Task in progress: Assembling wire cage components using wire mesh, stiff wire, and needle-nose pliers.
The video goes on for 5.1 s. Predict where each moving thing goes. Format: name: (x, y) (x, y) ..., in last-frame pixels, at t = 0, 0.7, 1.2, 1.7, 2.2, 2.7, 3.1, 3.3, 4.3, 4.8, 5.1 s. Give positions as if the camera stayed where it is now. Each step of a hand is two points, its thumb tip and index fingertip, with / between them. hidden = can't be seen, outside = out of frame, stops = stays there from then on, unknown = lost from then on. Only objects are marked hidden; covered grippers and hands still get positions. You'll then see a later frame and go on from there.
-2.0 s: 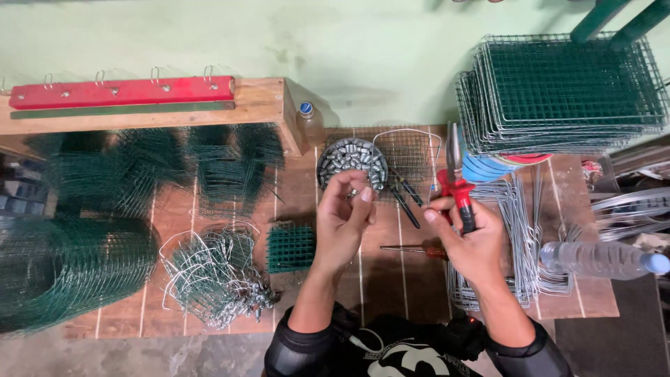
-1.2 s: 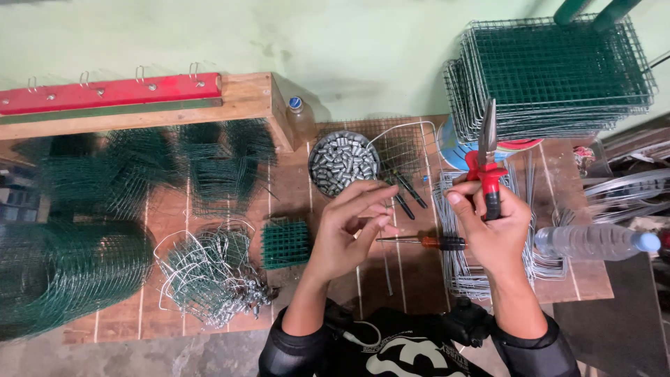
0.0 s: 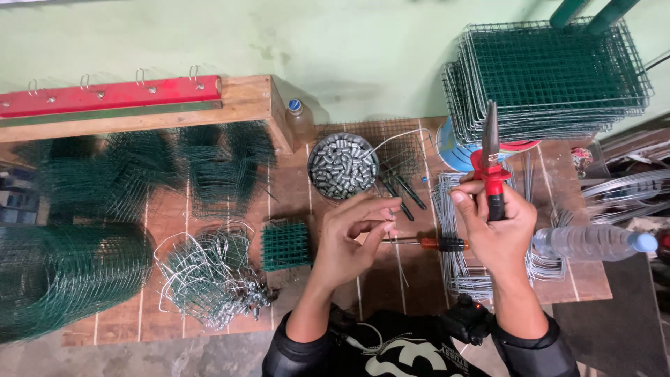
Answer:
red-handled needle-nose pliers: (491, 165) (488, 168) (517, 212) (435, 203) (437, 217) (436, 224) (442, 224) (486, 224) (417, 215) (423, 213) (429, 215)
bent wire frame with green mesh piece: (396, 176) (395, 175) (373, 145) (360, 141) (352, 181) (363, 210) (355, 210) (353, 213) (326, 186) (333, 180) (336, 178)
left hand: (388, 223)/(395, 206) (389, 225)/(393, 193) (381, 204)/(374, 170) (383, 205)/(375, 170) (366, 208)/(355, 185) (385, 233)/(371, 236) (381, 235)/(376, 215) (379, 236)/(367, 227) (356, 203)/(336, 203) (364, 198)/(345, 198) (367, 199)/(352, 195)
right hand: (458, 193)/(477, 214) (458, 196)/(479, 221) (466, 221)/(488, 250) (415, 216)/(424, 206) (444, 227)/(454, 223) (447, 232)/(457, 231) (456, 238)/(464, 231) (456, 230)/(482, 216) (415, 235)/(417, 234) (421, 234)/(423, 230) (426, 236)/(428, 233)

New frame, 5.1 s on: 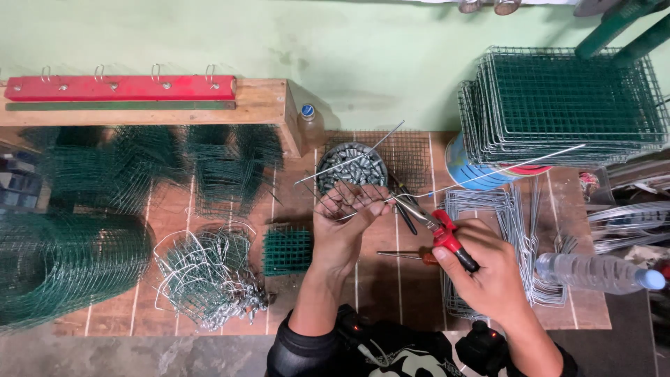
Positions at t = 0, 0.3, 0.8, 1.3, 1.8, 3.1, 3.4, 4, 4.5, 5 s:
red-handled needle-nose pliers: (441, 228) (443, 232) (449, 247) (453, 254) (488, 249) (448, 239) (457, 237) (466, 228) (462, 229) (468, 219)
bent wire frame with green mesh piece: (350, 185) (351, 187) (360, 220) (357, 212) (395, 236) (361, 199) (370, 202) (394, 196) (412, 191) (403, 179)
left hand: (379, 208)/(365, 203) (381, 207)/(363, 206) (376, 221)/(358, 220) (389, 236)/(368, 228) (428, 265)/(412, 258) (385, 229)/(377, 203) (394, 234)/(384, 202) (407, 235)/(399, 194) (417, 234)/(414, 189) (421, 215)/(409, 182)
right hand: (436, 250)/(438, 246) (440, 253)/(438, 249) (449, 268)/(451, 260) (442, 279)/(457, 264) (473, 273)/(493, 256) (444, 263)/(452, 247) (447, 261)/(463, 246) (454, 246)/(473, 231) (454, 239)/(467, 229) (461, 231)/(469, 220)

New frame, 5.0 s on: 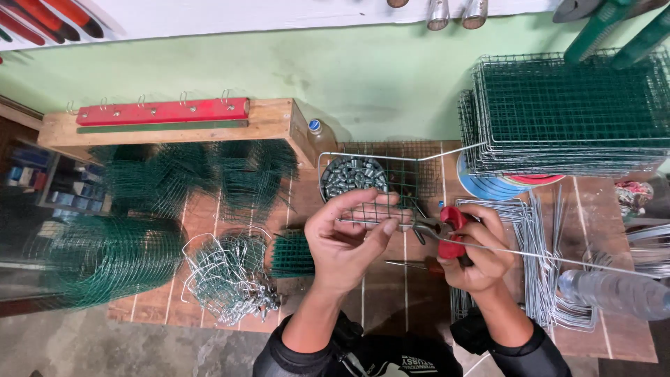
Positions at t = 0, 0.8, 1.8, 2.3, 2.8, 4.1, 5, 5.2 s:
red-handled needle-nose pliers: (445, 230) (451, 228) (447, 233) (462, 246) (455, 236) (439, 242) (432, 244) (431, 246)
bent wire frame with green mesh piece: (371, 190) (367, 186) (369, 196) (344, 195) (353, 199) (342, 185) stops
left hand: (389, 224)/(376, 192) (386, 221)/(370, 189) (387, 227)/(371, 199) (368, 214)/(355, 196) (374, 225)/(365, 203) (371, 214)/(350, 186) (372, 214)/(349, 186) (373, 217)/(351, 191)
right hand: (435, 242)/(448, 232) (442, 234)/(461, 229) (441, 244)/(455, 239) (458, 263)/(474, 259) (451, 254)/(477, 251) (438, 261)/(444, 253) (436, 263)/(433, 262) (437, 263)/(429, 260)

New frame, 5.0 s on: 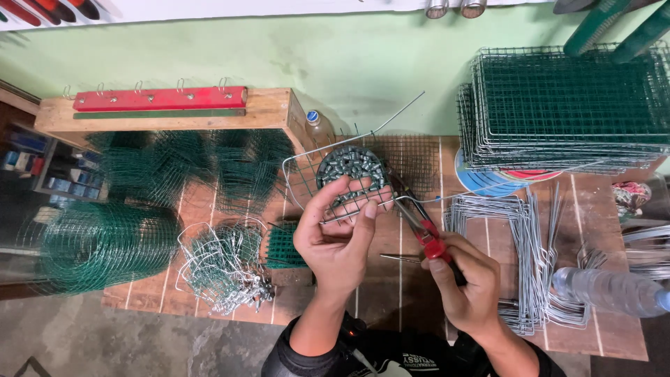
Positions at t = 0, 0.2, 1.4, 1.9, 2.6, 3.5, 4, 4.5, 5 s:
red-handled needle-nose pliers: (429, 238) (428, 240) (450, 229) (453, 238) (454, 236) (456, 243) (451, 245) (450, 243) (455, 242)
bent wire frame with green mesh piece: (339, 178) (339, 181) (358, 182) (372, 189) (378, 193) (383, 201) (377, 203) (384, 202) (374, 193)
left hand: (369, 206)/(346, 176) (369, 209)/(348, 181) (377, 217)/(361, 180) (386, 227)/(374, 184) (389, 233)/(380, 191) (393, 234)/(385, 203) (395, 228)/(391, 208) (398, 222)/(392, 207) (394, 220)/(381, 194)
right hand: (432, 257)/(429, 256) (434, 257)/(426, 254) (439, 238)/(460, 241) (445, 245)/(462, 244) (443, 248)/(457, 238) (448, 248)/(461, 244) (444, 253)/(457, 254) (443, 253)/(454, 248) (445, 252)/(458, 249)

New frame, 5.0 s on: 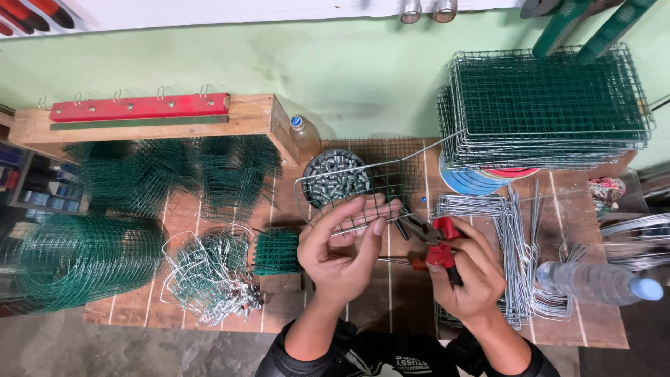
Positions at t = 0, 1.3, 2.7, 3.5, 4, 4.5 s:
red-handled needle-nose pliers: (438, 241) (436, 237) (455, 258) (457, 247) (458, 247) (480, 219)
bent wire frame with green mesh piece: (356, 196) (363, 182) (371, 215) (370, 224) (373, 226) (362, 210)
left hand: (377, 222)/(362, 197) (364, 207)/(362, 178) (362, 241)/(370, 202) (357, 242)/(345, 182) (360, 248)/(360, 190) (337, 221)/(337, 177)
right hand: (429, 252)/(441, 248) (432, 256)/(442, 252) (461, 277)/(467, 267) (457, 269)/(468, 259) (458, 269)/(473, 258) (488, 244)/(481, 235)

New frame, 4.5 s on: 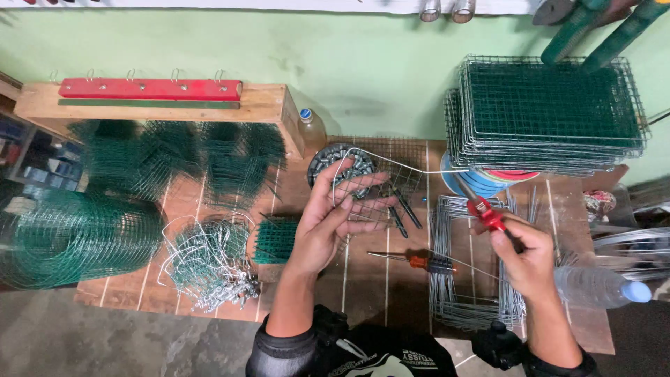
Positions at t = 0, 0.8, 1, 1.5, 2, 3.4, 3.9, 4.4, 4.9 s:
red-handled needle-nose pliers: (483, 210) (501, 195) (507, 192) (610, 175) (489, 159) (479, 151) (451, 179) (409, 228) (411, 226)
bent wire frame with green mesh piece: (375, 191) (364, 180) (372, 196) (349, 187) (369, 176) (371, 179) (345, 159) stops
left hand: (350, 199)/(352, 157) (343, 203)/(320, 151) (351, 228)/(368, 193) (338, 221)/(340, 180) (359, 221)/(352, 179) (366, 223)/(367, 188) (347, 214)/(336, 176) stops
right hand: (489, 234)/(483, 227) (485, 226)/(494, 219) (492, 219)/(501, 214) (560, 184)/(567, 199) (467, 187)/(468, 173) (438, 172)/(445, 171) (463, 208)/(447, 216) (413, 253)/(413, 242) (411, 248)/(415, 235)

